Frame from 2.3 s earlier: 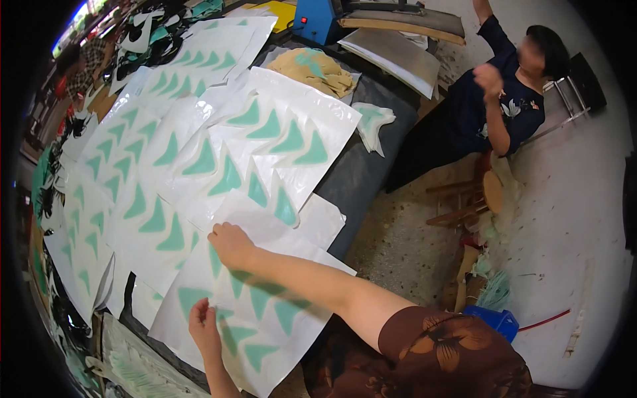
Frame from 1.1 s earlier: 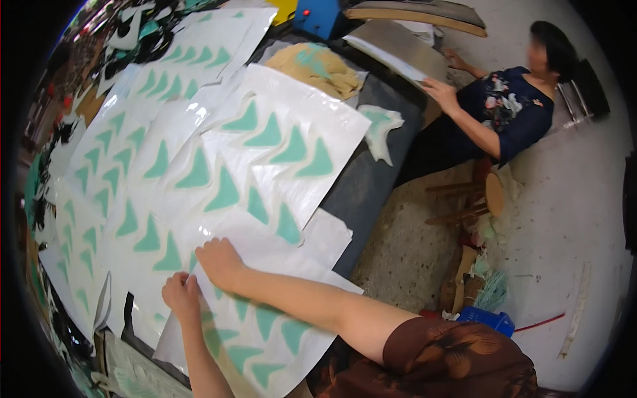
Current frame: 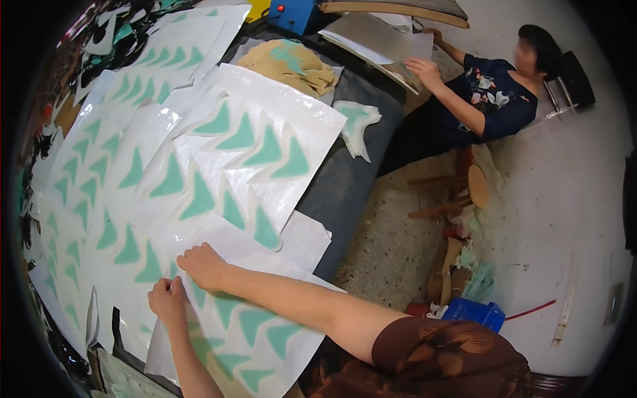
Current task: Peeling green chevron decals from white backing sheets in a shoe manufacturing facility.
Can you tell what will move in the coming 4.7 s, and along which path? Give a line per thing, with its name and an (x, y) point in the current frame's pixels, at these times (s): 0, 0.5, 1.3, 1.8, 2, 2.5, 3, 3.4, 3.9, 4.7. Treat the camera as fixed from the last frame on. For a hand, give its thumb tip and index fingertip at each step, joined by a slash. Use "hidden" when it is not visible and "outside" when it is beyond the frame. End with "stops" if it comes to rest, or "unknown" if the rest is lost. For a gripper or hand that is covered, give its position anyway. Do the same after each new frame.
bunch of green chevron decals: (197, 293) (196, 299) (256, 339) (225, 308) (224, 309) (225, 315) (224, 312) (262, 350) (346, 376) (224, 276)
green chevron decal: (252, 321) (252, 321) (252, 321) (252, 321) (252, 321) (252, 321) (252, 321) (280, 341) (325, 368) (237, 301)
green chevron decal: (280, 336) (280, 336) (280, 336) (280, 336) (280, 336) (280, 336) (280, 336) (280, 336) (300, 368) (265, 311)
left hand: (177, 281)/(172, 288) (179, 284)/(171, 295) (175, 280)/(169, 279) (208, 304)/(210, 299) (208, 304)/(212, 299) (204, 307)/(207, 300) (203, 307)/(208, 301) (212, 305)/(212, 300) (208, 304)/(213, 302) (212, 310)/(221, 291)
right hand: (193, 271)/(189, 268) (188, 282)/(187, 281) (254, 317)/(247, 311) (227, 291)/(219, 285) (228, 294)/(220, 285) (217, 288)/(217, 287) (220, 296)/(215, 293) (272, 339)/(265, 341) (363, 374)/(367, 370) (219, 255)/(216, 245)

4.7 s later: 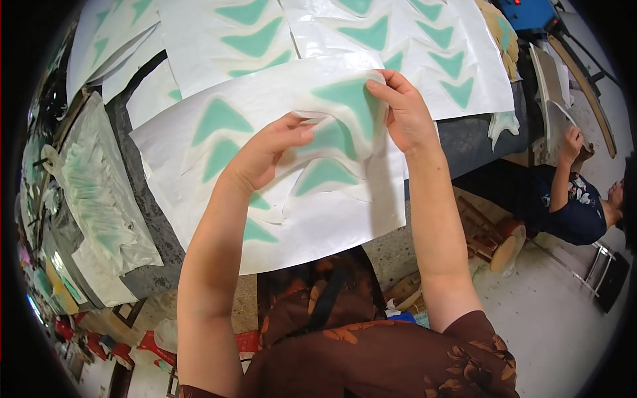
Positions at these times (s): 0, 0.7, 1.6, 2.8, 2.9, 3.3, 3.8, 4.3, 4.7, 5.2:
bunch of green chevron decals: (353, 102) (425, 82) (323, 159) (282, 222) (277, 217) (272, 224) (266, 208) (262, 162) (251, 154) (217, 136)
left hand: (309, 119)/(323, 115) (318, 141)/(319, 137) (305, 136)/(314, 137) (273, 209)/(281, 207) (268, 214)/(278, 210) (256, 206)/(263, 200) (207, 138)/(192, 122) (215, 124)/(203, 120) (213, 117)/(209, 119) (212, 111)/(212, 112)
right hand: (371, 82)/(370, 74) (438, 89)/(436, 78) (350, 149)/(348, 142) (301, 226)/(300, 215) (296, 214)/(296, 207) (291, 223)/(290, 216) (284, 187)/(281, 176) (269, 142)/(262, 126) (262, 134)/(258, 129) (221, 116)/(222, 112)

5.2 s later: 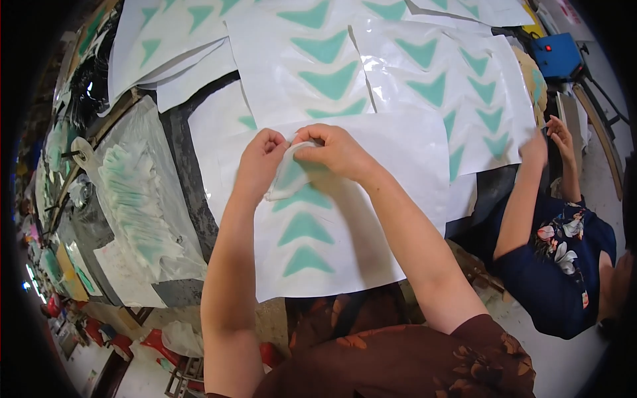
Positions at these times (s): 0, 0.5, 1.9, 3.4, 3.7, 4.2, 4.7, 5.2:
bunch of green chevron decals: (293, 171) (323, 204) (394, 168) (389, 186) (398, 182) (390, 233) (360, 217) (349, 212)
green chevron decal: (304, 196) (278, 223) (339, 208) hidden hidden hidden hidden hidden
left hand: (286, 144)/(285, 144) (290, 154)/(292, 151) (318, 211)/(320, 193) (369, 191)/(368, 170) (382, 193)/(379, 175) (316, 192)/(310, 175) (327, 179)/(323, 171) (326, 177)/(322, 160)
right hand: (299, 154)/(299, 148) (364, 188)/(366, 181) (414, 160)/(417, 151) (512, 187)/(530, 175) (413, 191)/(405, 165) (405, 222)/(395, 219) (376, 214)/(366, 208) (368, 208)/(356, 197)

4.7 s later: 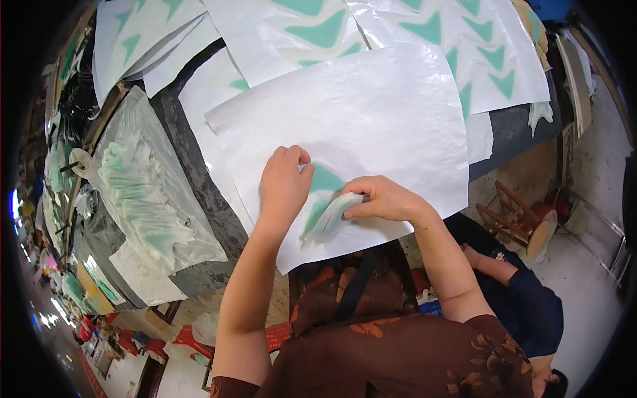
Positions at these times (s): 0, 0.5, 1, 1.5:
bunch of green chevron decals: (333, 216) (322, 211) (313, 193) (400, 275)
green chevron decal: (324, 179) (324, 179) (353, 222) (389, 278)
green chevron decal: (317, 214) (317, 214) (317, 214) (342, 320)
left hand: (308, 169)/(304, 161) (307, 167)/(304, 147) (312, 170)/(311, 151) (316, 184)/(321, 174)
right hand: (350, 216)/(343, 206) (341, 209)/(333, 195) (330, 190)/(327, 172) (425, 257)/(420, 247)

